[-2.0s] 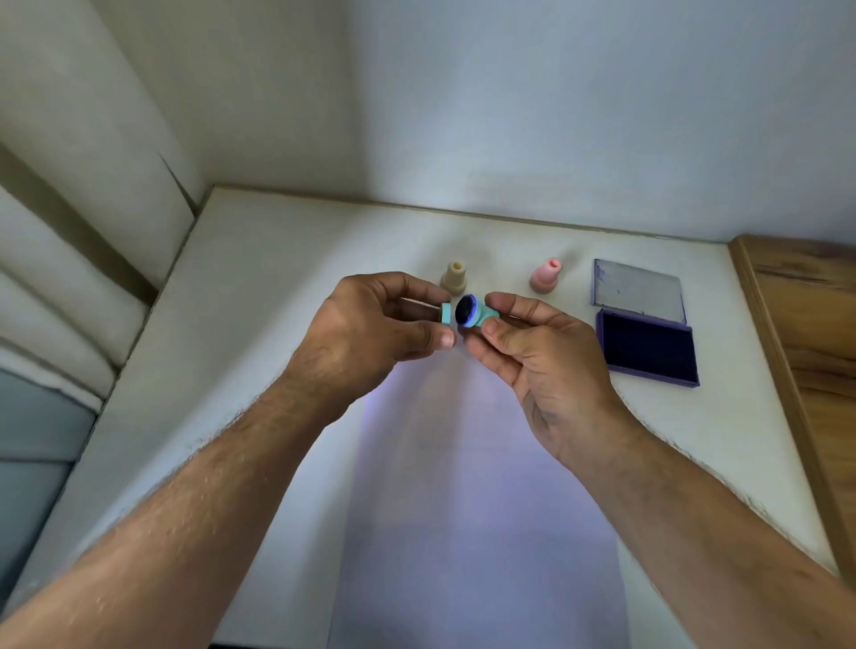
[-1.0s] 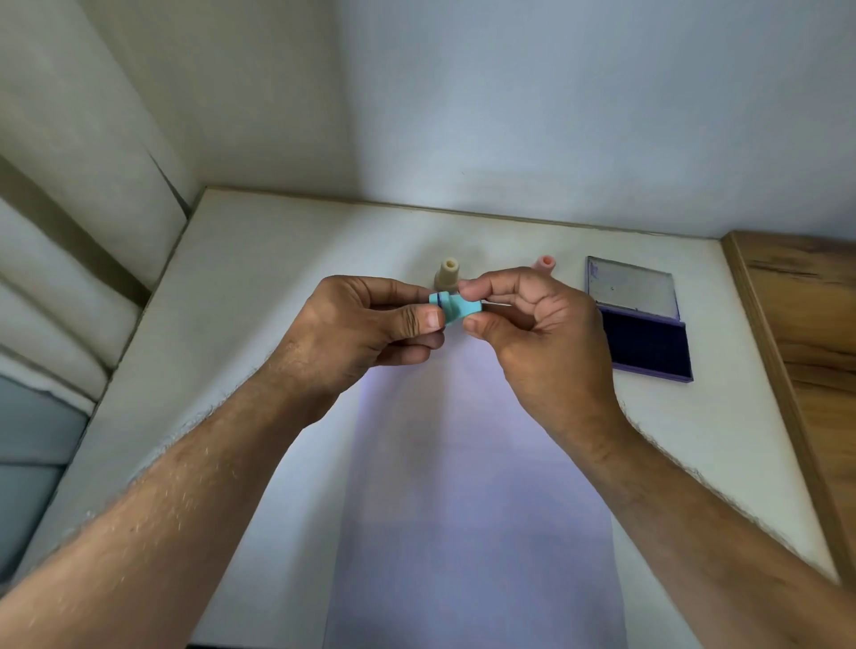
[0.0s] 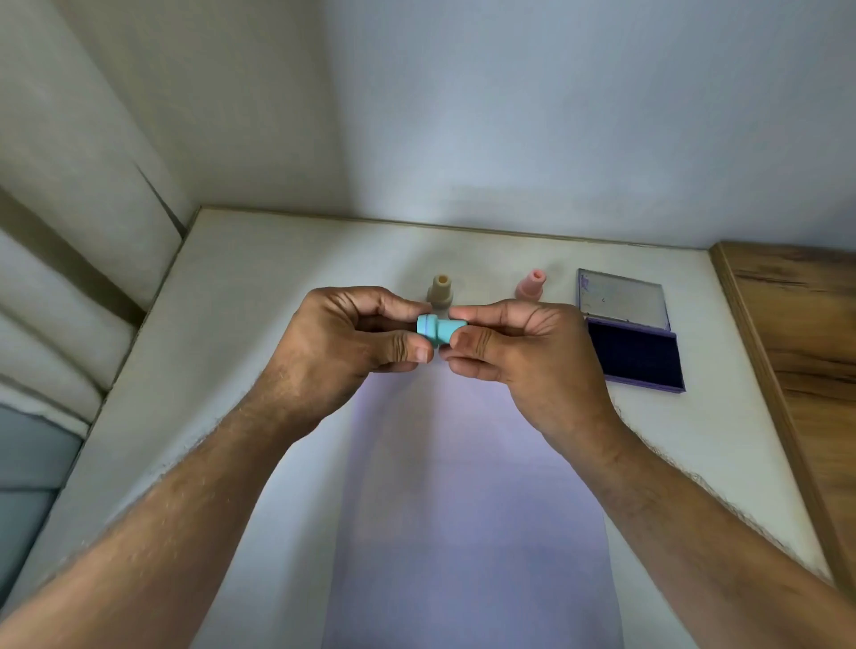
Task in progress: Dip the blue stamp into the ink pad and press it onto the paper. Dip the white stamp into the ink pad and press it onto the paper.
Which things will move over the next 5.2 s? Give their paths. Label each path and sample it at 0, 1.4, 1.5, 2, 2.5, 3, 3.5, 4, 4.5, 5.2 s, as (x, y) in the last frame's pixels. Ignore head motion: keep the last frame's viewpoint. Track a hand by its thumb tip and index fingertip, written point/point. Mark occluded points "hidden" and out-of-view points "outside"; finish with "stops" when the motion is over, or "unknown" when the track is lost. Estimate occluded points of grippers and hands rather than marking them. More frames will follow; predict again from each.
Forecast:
turquoise stamp: (449, 331) (498, 286) stops
white stamp: (440, 289) (440, 289) (440, 289) (437, 290) (503, 341) (510, 342) (510, 316) (554, 294) (580, 287) (609, 349)
white stamp cap: hidden hidden hidden hidden (482, 333) (491, 335) (488, 308) (473, 282) (484, 293) (501, 317)
left hand: (429, 351)/(434, 317) (385, 304)/(407, 267) (387, 304)/(407, 268) (397, 288)/(407, 264) (475, 357)/(482, 314) (501, 361)/(504, 317) (497, 324)/(498, 280) (474, 301)/(476, 268) (483, 315)/(489, 274) (502, 336)/(507, 303)
right hand: (453, 332)/(452, 309) (499, 277)/(493, 257) (489, 279)/(492, 246) (462, 286)/(435, 265) (501, 349)/(504, 331) (511, 342)/(498, 335) (511, 318)/(498, 306) (545, 323)/(544, 281) (582, 288)/(578, 278) (612, 323)/(616, 332)

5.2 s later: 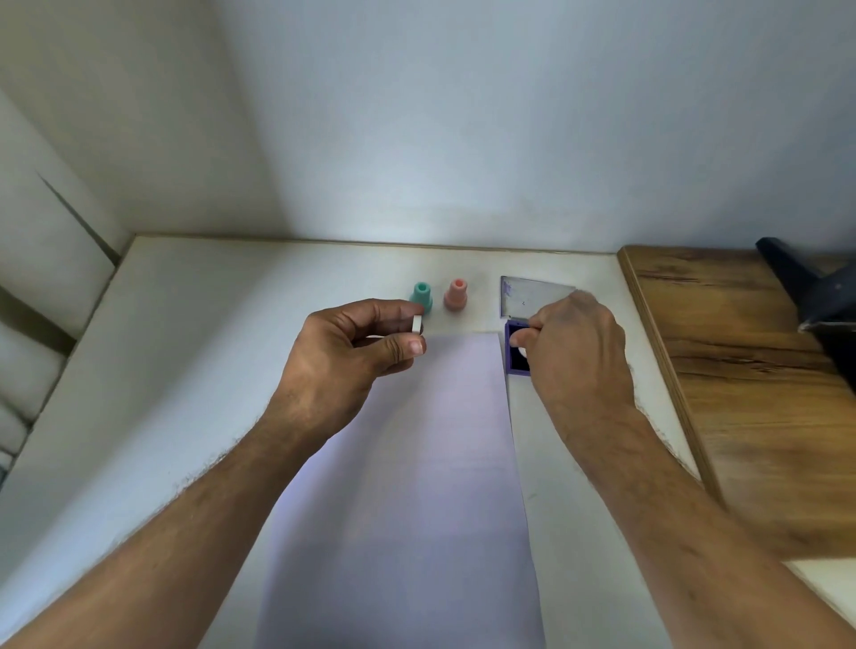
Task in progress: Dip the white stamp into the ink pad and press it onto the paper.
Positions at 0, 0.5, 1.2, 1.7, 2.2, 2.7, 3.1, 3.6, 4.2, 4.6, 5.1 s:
white stamp: (524, 348) (528, 347) (529, 347) (532, 343) (372, 333) (371, 345) (370, 347) (369, 350) (371, 348) (375, 308) (382, 313)
white stamp cap: (416, 324) (400, 314) (368, 308) (321, 310) (315, 329) (324, 355) (324, 357) (323, 354) (321, 347) (329, 313) (358, 314)
left hand: (418, 341)/(421, 311) (402, 331)/(403, 300) (370, 325)/(373, 295) (326, 326)/(324, 297) (316, 340)/(316, 323) (328, 362)/(327, 347) (325, 362)/(325, 348) (327, 360)/(328, 346) (324, 356)/(324, 348) (334, 334)/(330, 304) (358, 332)/(360, 303)
right hand: (528, 325)/(534, 332) (541, 336)/(539, 336) (530, 340)/(537, 330) (525, 342)/(526, 328) (372, 320)/(378, 301) (364, 343)/(374, 319) (366, 346)/(371, 332) (366, 348)/(367, 328) (364, 347)/(368, 321) (383, 316)/(380, 293) (392, 325)/(388, 294)

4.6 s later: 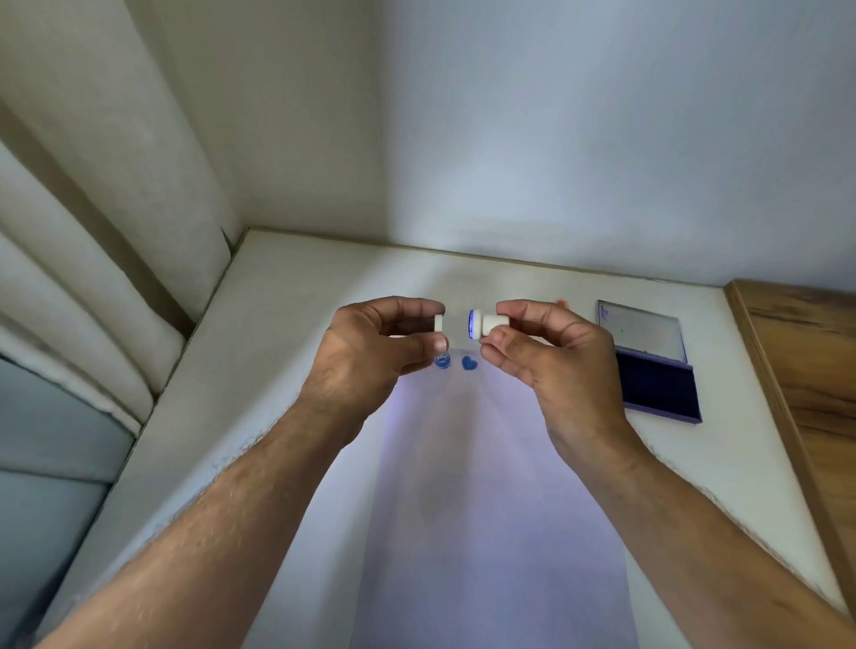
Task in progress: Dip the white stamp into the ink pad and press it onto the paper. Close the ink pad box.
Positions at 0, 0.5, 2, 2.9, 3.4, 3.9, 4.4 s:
white stamp cap: (439, 324) (468, 327) (482, 318) hidden hidden hidden hidden
purple ink pad tray: (657, 387) (657, 387) (657, 387) (657, 387) (657, 387) (657, 387) (723, 401)
left hand: (441, 345)/(440, 314) (467, 346)/(470, 316) (439, 332)/(437, 296) (436, 339)/(442, 305) (584, 396)/(578, 364) (666, 395)/(648, 387) (645, 397)/(639, 398)
right hand: (493, 332)/(497, 310) (499, 341)/(503, 311) (512, 320)/(519, 306) (473, 312)/(483, 281) (633, 340)/(627, 332) (674, 326)/(659, 314) (687, 327)/(668, 314)

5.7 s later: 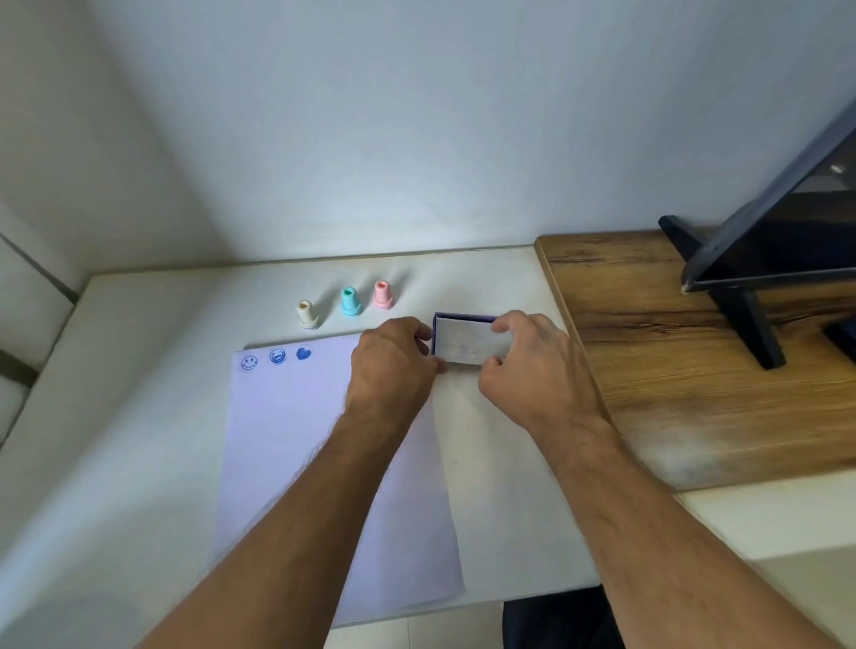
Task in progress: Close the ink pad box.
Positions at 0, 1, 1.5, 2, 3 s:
ink pad lid: (472, 340) (470, 321) stops
left hand: (444, 358)/(426, 332) (462, 353)/(438, 327) (457, 354)/(435, 326) (465, 350)/(431, 307) (457, 340)/(448, 308)
right hand: (495, 355)/(497, 325) (493, 341)/(483, 337) (486, 340)/(482, 339) (493, 339)/(485, 335) (496, 335)/(484, 310)

